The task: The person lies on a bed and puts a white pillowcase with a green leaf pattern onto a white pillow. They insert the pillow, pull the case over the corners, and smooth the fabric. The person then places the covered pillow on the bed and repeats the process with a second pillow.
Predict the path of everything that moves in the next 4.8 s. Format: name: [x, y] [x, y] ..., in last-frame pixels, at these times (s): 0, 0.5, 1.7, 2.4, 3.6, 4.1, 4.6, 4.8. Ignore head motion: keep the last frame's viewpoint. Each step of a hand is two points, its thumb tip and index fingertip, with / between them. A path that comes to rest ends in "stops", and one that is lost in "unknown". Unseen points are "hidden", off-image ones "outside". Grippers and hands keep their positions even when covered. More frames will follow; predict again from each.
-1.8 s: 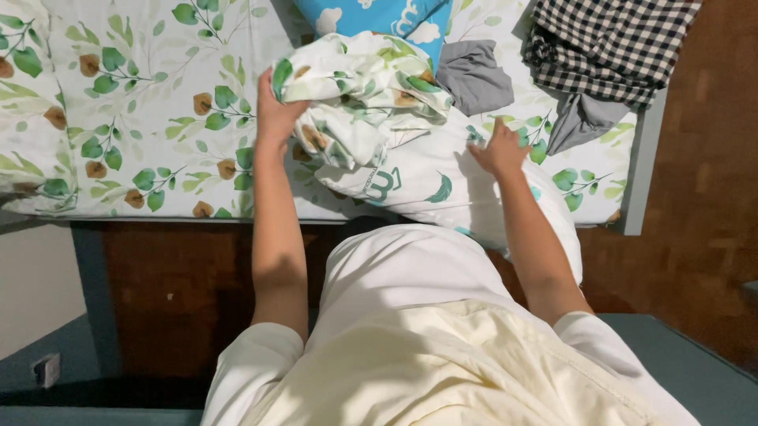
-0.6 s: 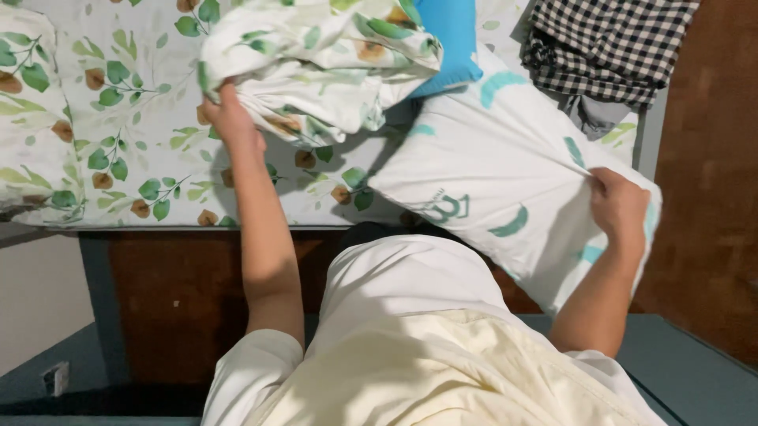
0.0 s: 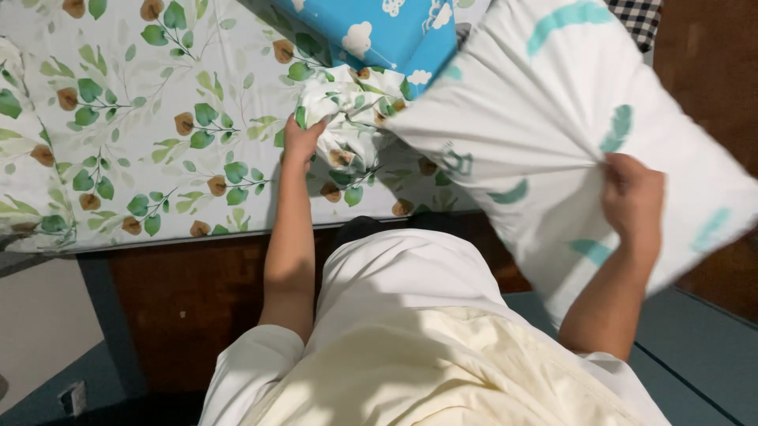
white pillowcase with green leaf pattern: [349, 116] [306, 123] outside [383, 80] [449, 56] [452, 64] [450, 49] [453, 40]
white pillow with teal feather print: [568, 154] [445, 119] [430, 141] [482, 146] [459, 161] [433, 177] [431, 161] [430, 152]
left hand: [322, 123]/[309, 114] [294, 132]/[276, 119] outside [367, 145]/[390, 128] [292, 115]/[278, 100] [391, 149]/[377, 141] [330, 134]/[315, 118] [337, 117]/[321, 118]
right hand: [609, 175]/[603, 158] [476, 136]/[482, 136] [416, 124]/[405, 109] [413, 125]/[419, 119] [555, 73]/[574, 49] [530, 84]/[547, 60] [559, 98]/[574, 52] [558, 88]/[572, 41]

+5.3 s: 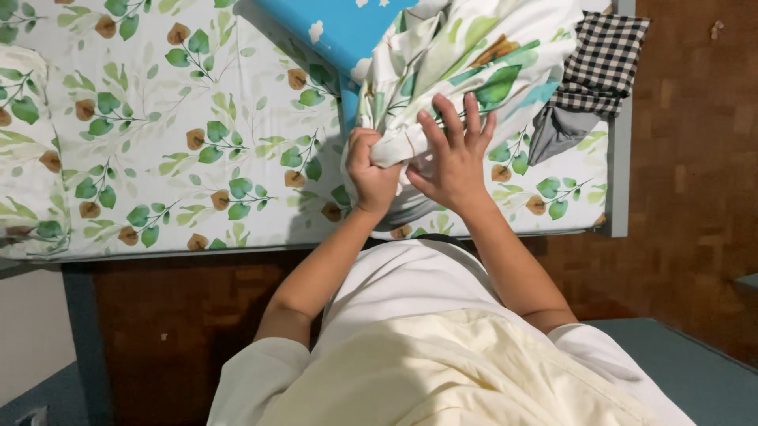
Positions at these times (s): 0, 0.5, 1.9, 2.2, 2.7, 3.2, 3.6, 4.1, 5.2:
white pillowcase with green leaf pattern: [462, 69] [499, 84] [448, 53] [420, 42] [438, 49] [461, 80] [403, 138] [409, 132] [418, 147]
white pillow with teal feather print: [474, 148] [436, 190] [429, 167] [444, 160] [489, 167] [556, 201] [459, 238] [463, 239] [472, 233]
left hand: [401, 141]/[384, 151] [427, 152]/[424, 150] [402, 99]/[406, 77] [406, 77]/[385, 50] [428, 79]/[418, 60] [439, 138]/[448, 135] [402, 157]/[392, 148] [417, 169]/[425, 147] [420, 184]/[405, 172]
right hand: [406, 163]/[419, 113] [462, 129]/[472, 144] [430, 121]/[436, 111] [464, 66]/[436, 54] [512, 63]/[461, 54] [512, 132]/[473, 130] [432, 187]/[412, 177] [426, 188]/[426, 182] [427, 158]/[446, 155]

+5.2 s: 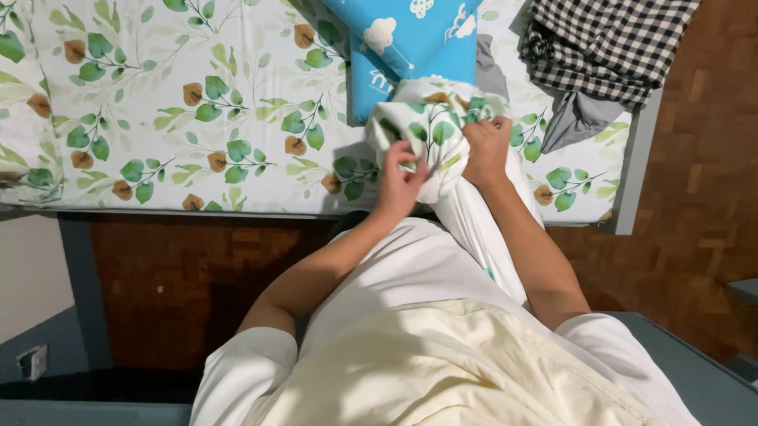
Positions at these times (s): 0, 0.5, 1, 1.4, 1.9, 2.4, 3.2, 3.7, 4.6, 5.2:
white pillowcase with green leaf pattern: [432, 128] [436, 120] [454, 134] [450, 123] [461, 136] [467, 134] [462, 136] [454, 131] [473, 126] [464, 133]
left hand: [430, 169]/[416, 154] [469, 185]/[460, 182] [445, 146]/[443, 145] [468, 176]/[460, 169] [432, 135]/[431, 96] [440, 122]/[438, 121] [430, 148]/[430, 126] [394, 80]/[398, 76] [453, 160]/[444, 165] [435, 141]/[424, 153]
right hand: [441, 140]/[462, 139] [460, 128]/[460, 105] [477, 172]/[467, 141] [472, 121]/[474, 131] [494, 143]/[496, 148] [505, 127]/[510, 131] [487, 123]/[491, 133] [497, 121]/[491, 119] [496, 128]/[504, 138] [501, 131]/[506, 131]

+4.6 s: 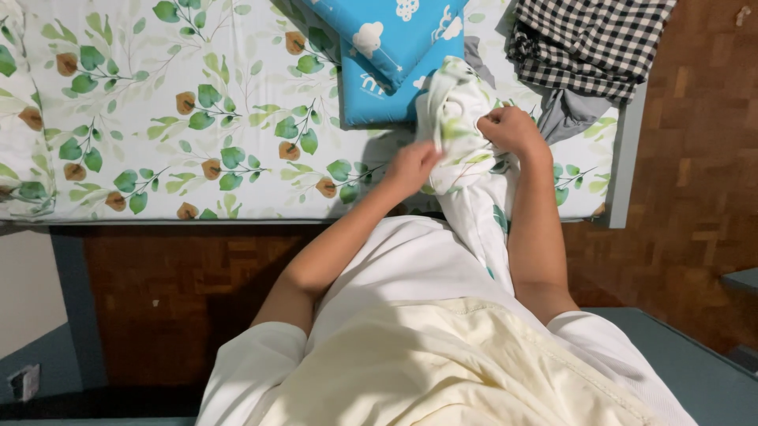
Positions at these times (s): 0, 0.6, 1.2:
left hand: [441, 157]/[433, 163] [423, 139]/[413, 152] [424, 142]/[423, 147]
right hand: [482, 125]/[490, 135] [487, 128]/[492, 128] [457, 117]/[466, 117]

